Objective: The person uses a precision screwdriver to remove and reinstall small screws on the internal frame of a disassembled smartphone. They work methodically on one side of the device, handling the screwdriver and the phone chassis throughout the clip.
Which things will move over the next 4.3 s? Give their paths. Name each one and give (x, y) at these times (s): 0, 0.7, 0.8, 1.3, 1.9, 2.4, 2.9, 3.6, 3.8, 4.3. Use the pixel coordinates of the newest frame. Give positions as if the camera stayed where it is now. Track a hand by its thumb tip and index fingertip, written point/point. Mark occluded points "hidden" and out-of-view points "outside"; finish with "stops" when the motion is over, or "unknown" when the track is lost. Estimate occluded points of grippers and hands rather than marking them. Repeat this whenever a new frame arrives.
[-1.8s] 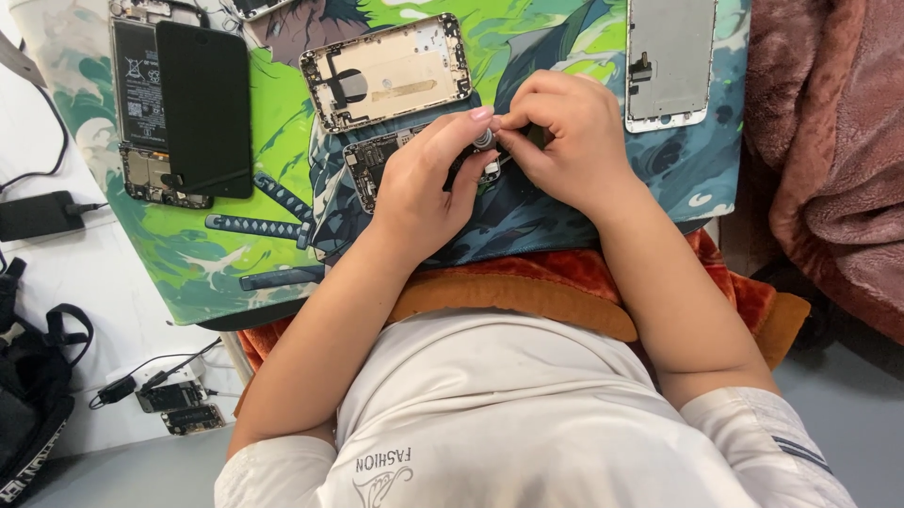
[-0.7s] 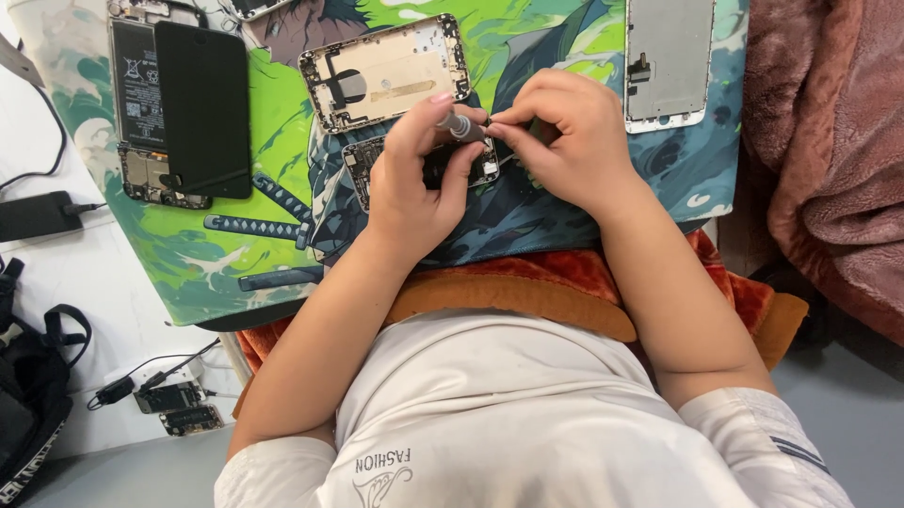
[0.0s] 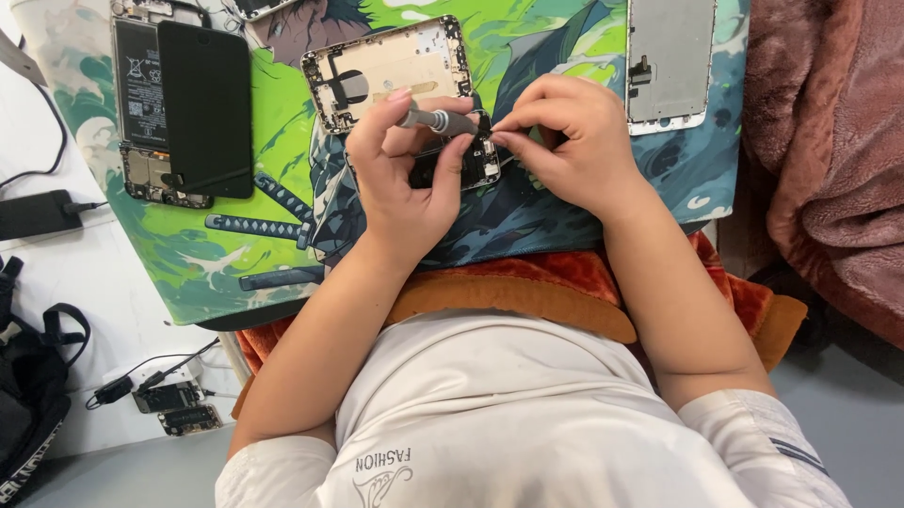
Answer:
silver precision screwdriver: (442, 123) (466, 147) (465, 147) (464, 146) (474, 153) hidden hidden (471, 149) (474, 151) (481, 155)
left hand: (459, 139)/(413, 108) (476, 160)/(460, 111) (475, 160)/(458, 111) (470, 159)/(449, 107) (479, 165)/(475, 129) (471, 186)/(510, 168) (469, 182)/(505, 150) (474, 160)/(465, 124) (477, 163)/(475, 133) (478, 168)/(487, 134)
right hand: (488, 130)/(497, 133) (492, 125)/(497, 133) (491, 127)/(497, 134) (492, 127)/(499, 136) (482, 135)/(506, 143) stops

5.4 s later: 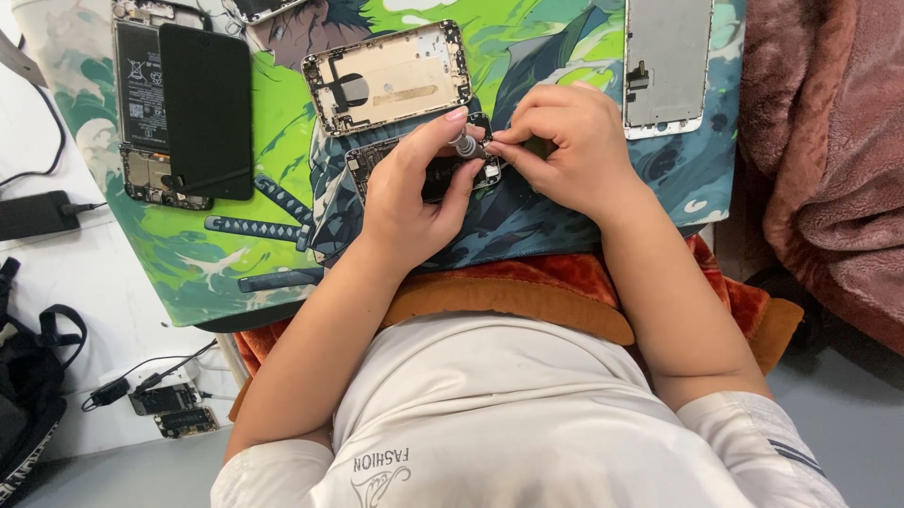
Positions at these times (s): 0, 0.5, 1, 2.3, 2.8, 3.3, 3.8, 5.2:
silver precision screwdriver: (466, 145) (466, 146) (464, 144) hidden (464, 148) (453, 136) (473, 165) (500, 199)
left hand: (473, 161)/(459, 119) (473, 161)/(459, 120) (472, 160)/(458, 118) (473, 191)/(500, 169) (470, 162)/(455, 125) (464, 154)/(429, 115) (478, 176)/(474, 145) (492, 216)/(512, 212)
right hand: (484, 142)/(504, 146) (485, 141)/(505, 147) (484, 141)/(504, 147) (493, 133)/(511, 151) (485, 140)/(505, 146) (482, 160)/(496, 153) (500, 127)/(496, 133) (484, 141)/(501, 145)

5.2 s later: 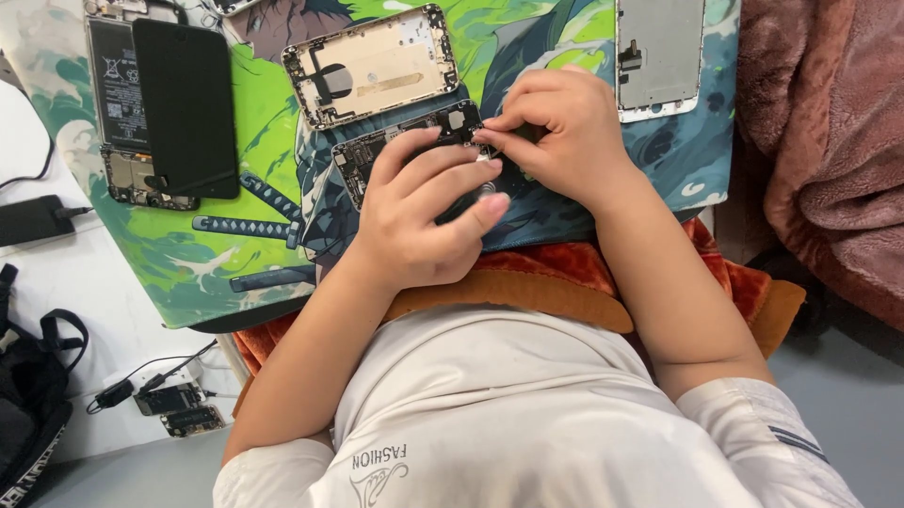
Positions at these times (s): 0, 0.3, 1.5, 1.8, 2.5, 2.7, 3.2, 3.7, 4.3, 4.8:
silver precision screwdriver: (487, 190) (478, 182) (437, 144) (423, 131) (286, 101) (277, 102) (240, 100) (237, 99) (238, 101) (329, 90)
left hand: (481, 208)/(500, 203) (460, 211)/(498, 196) (453, 161)/(410, 115) (444, 151)/(392, 114) (299, 109)/(197, 91) (291, 108)/(188, 93) (254, 104)/(159, 90) (252, 100)/(163, 87) (255, 102)/(164, 88) (361, 103)/(300, 81)
right hand: (473, 130)/(491, 134) (471, 130)/(491, 135) (475, 132)/(489, 134) (471, 150)/(483, 145) (488, 111)/(493, 112) (481, 116)/(494, 114) (362, 78)/(373, 76) (373, 100)/(386, 97) (373, 96)/(381, 80) outside/(452, 35)

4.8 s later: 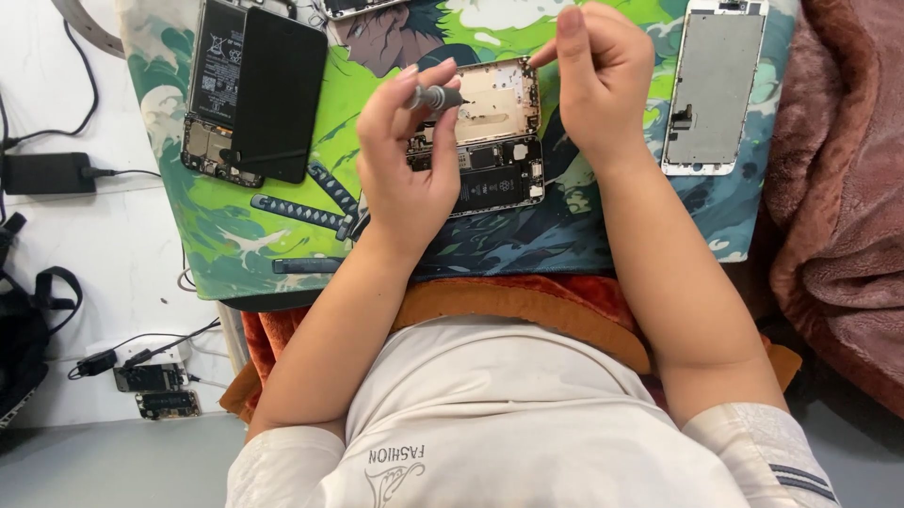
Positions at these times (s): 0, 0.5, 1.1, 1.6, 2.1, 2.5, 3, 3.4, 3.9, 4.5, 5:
silver precision screwdriver: (435, 97) (440, 90) (438, 96) (439, 98) (439, 101) (434, 120) (479, 138) (481, 136) (483, 136) hidden hidden
left hand: (454, 115)/(420, 85) (456, 110)/(418, 77) (458, 114)/(418, 77) (457, 117)/(412, 81) (458, 118)/(414, 82) (450, 132)/(404, 102) (482, 149)/(480, 124) (485, 149)/(484, 118) (487, 148)/(488, 117) (502, 135)/(522, 139) (526, 143)/(513, 152)
right hand: (570, 16)/(536, 70) (485, 106)/(484, 83) (471, 108)/(478, 101) (472, 111)/(479, 104) (470, 119)/(476, 102) (575, 66)/(566, 87) (511, 221)/(546, 134) (512, 208)/(552, 145) stops

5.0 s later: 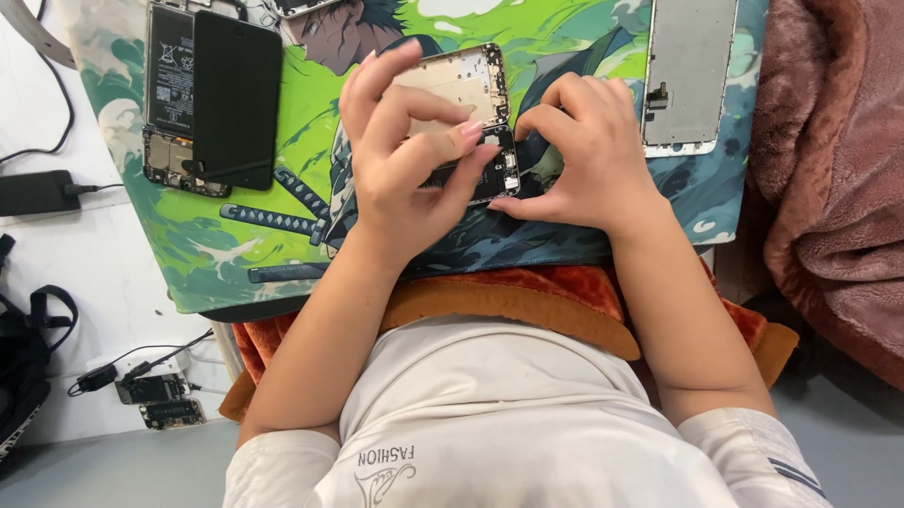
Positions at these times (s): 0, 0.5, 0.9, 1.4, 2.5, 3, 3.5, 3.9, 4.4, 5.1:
silver precision screwdriver: hidden hidden (455, 112) (430, 85) (466, 122) (485, 134) (465, 140) (475, 143) hidden hidden
left hand: (485, 138)/(472, 147) (467, 124)/(461, 143) (456, 125)/(460, 87) (442, 105)/(418, 65) (479, 141)/(447, 104) (486, 146)/(488, 119) (469, 153)/(472, 123) (474, 151)/(484, 123) (482, 158)/(516, 168) (489, 158)/(523, 174)
right hand: (484, 201)/(524, 136) (487, 203)/(522, 134) (488, 201)/(523, 137) (492, 186)/(523, 135) (492, 136)/(502, 131) (497, 139)/(505, 141) (530, 140)/(533, 122) (512, 149)/(526, 140) stops

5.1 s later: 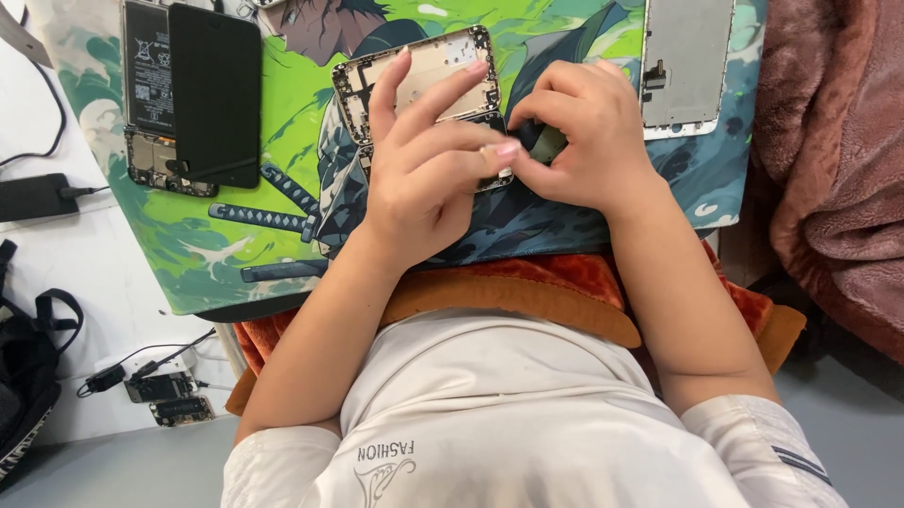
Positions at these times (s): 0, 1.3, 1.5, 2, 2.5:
left hand: (474, 148)/(512, 164) (396, 87)/(336, 46) (394, 88)/(320, 52) stops
right hand: (501, 135)/(514, 128) (499, 127)/(506, 117) (446, 125)/(456, 103) (426, 96)/(434, 101) (421, 112)/(427, 91)

